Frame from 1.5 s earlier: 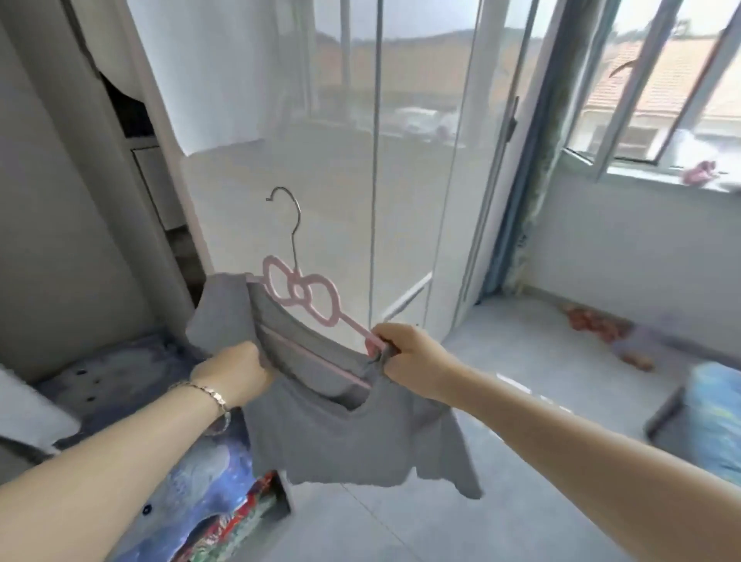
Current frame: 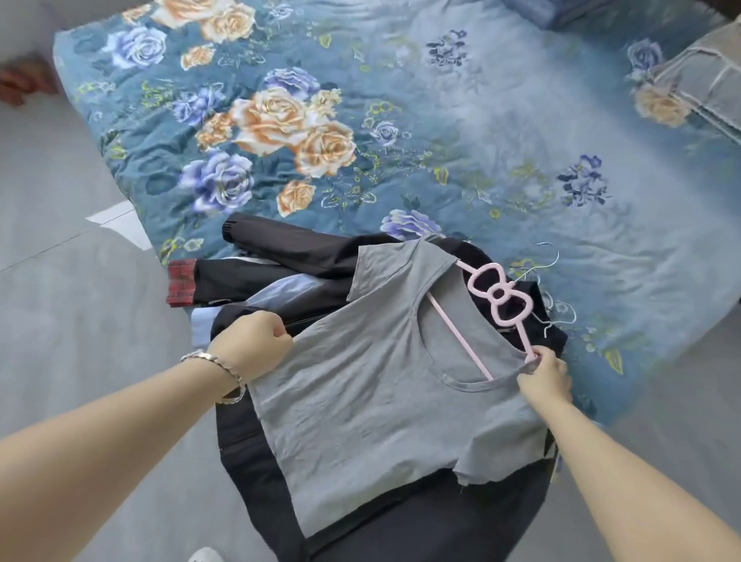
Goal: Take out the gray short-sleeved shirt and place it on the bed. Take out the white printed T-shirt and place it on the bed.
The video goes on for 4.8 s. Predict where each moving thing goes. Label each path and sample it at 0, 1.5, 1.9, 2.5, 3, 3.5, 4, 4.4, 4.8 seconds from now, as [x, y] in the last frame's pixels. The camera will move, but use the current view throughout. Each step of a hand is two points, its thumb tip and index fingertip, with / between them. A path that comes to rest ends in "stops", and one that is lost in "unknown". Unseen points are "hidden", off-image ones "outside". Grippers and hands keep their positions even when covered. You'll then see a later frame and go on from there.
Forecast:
light gray T-shirt on pink bow hanger: [388, 406] hidden hidden hidden hidden hidden hidden [360, 540] [360, 540]

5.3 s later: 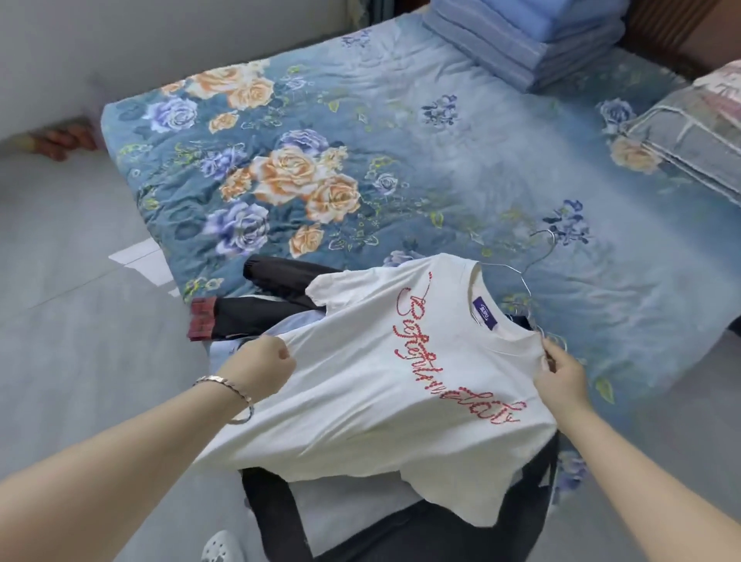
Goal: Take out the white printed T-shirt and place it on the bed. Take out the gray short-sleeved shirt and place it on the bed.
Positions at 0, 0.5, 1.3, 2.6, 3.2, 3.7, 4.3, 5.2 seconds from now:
white T-shirt with red script on wire hanger: [399, 388] [335, 397] outside [393, 438] [373, 527] stops
left hand: [278, 358]/[280, 372] [212, 365]/[215, 382] outside [278, 398]/[282, 410] outside unknown
right hand: [534, 363]/[530, 333] [398, 346]/[380, 318] unknown

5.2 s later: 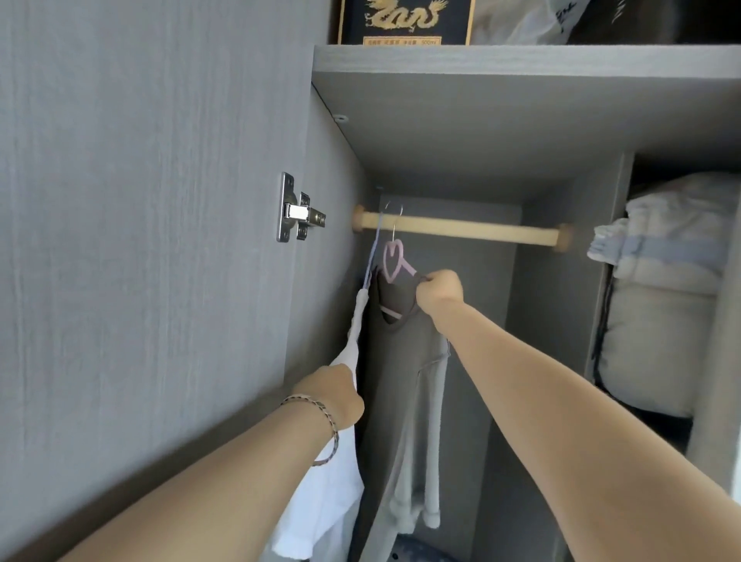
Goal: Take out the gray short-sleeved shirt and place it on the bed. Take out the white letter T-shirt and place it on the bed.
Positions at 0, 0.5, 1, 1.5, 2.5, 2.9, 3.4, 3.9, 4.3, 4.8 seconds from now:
dark gray T-shirt on pink heart hanger: [399, 400] [446, 436] hidden hidden hidden hidden hidden hidden hidden hidden
left hand: [345, 390]/[338, 389] [376, 432]/[364, 440] outside unknown
right hand: [424, 283]/[426, 293] [496, 331]/[465, 307] outside unknown

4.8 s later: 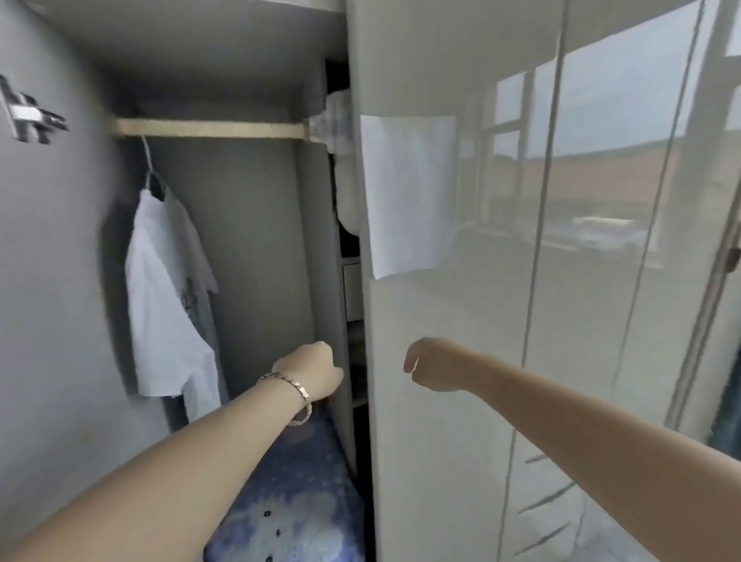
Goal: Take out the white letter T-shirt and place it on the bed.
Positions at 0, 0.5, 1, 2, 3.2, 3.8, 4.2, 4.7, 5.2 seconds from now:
white T-shirt with black letters on lavender hanger: [174, 307] [174, 307] [180, 330] [342, 409] hidden hidden hidden hidden hidden
left hand: [335, 365]/[331, 371] [173, 285]/[169, 292] [160, 272]/[156, 275] [251, 337]/[259, 346] outside unknown
right hand: [418, 373]/[409, 373] [247, 246]/[247, 246] [145, 195]/[148, 193] [324, 317]/[332, 308] unknown

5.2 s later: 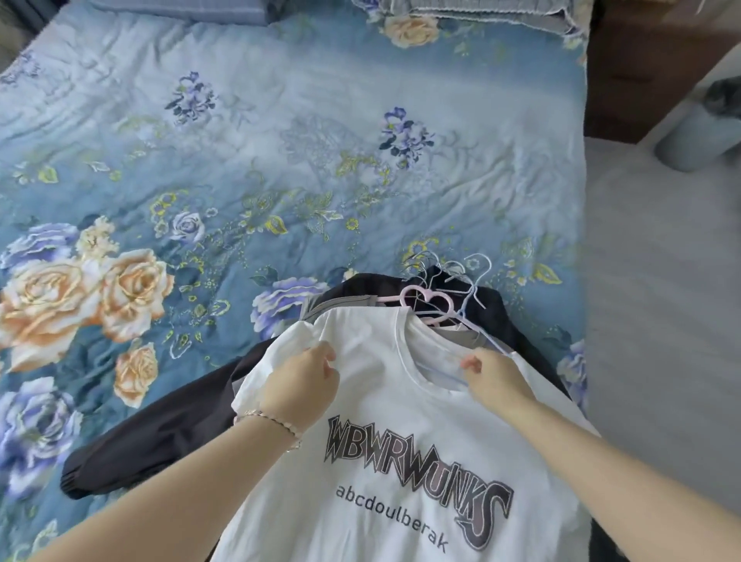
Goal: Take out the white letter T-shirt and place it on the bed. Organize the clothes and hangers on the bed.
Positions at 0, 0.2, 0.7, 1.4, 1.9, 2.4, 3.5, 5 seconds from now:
dark gray T-shirt on pink heart hanger: [457, 336] [457, 336] [457, 336] [398, 330] [400, 337] outside hidden hidden
white T-shirt with black letters on lavender hanger: [399, 498] [401, 478] [407, 460] [406, 447] [404, 476] outside hidden hidden
left hand: [327, 353]/[336, 340] [385, 328]/[389, 294] [390, 320]/[394, 313] [386, 330]/[360, 346] [368, 357]/[346, 372] outside unknown
right hand: [473, 367]/[464, 364] [499, 354]/[489, 357] [493, 345]/[493, 353] [477, 325]/[480, 308] [478, 328]/[475, 327] [177, 509]/[235, 542] unknown

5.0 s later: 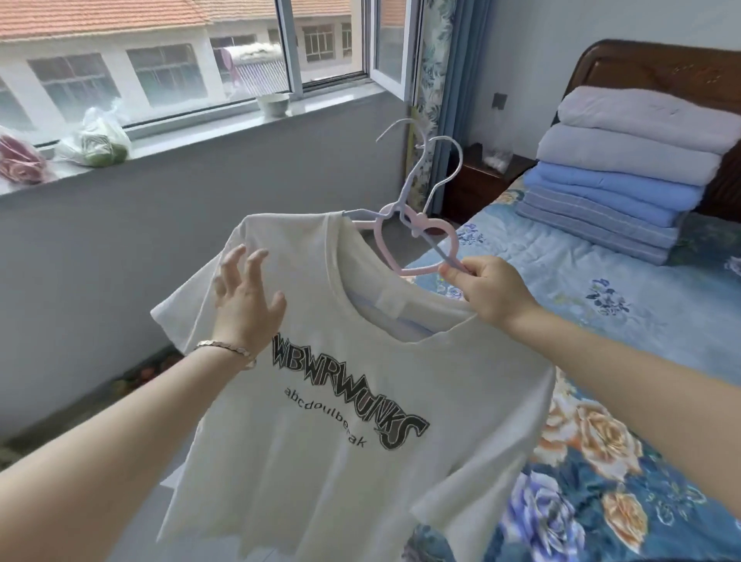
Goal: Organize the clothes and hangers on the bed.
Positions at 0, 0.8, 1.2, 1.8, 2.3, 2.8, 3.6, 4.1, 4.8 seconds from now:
white T-shirt with black letters on lavender hanger: [336, 417] [413, 361] [410, 366] [414, 353] stops
left hand: [277, 291]/[262, 249] [376, 330]/[374, 324] [390, 334]/[395, 334] [445, 329]/[445, 337] [704, 483]/[686, 482] outside outside outside outside
right hand: [437, 261]/[471, 286] [477, 303]/[483, 315] [469, 321]/[477, 318] [492, 363]/[493, 368] outside outside outside outside outside

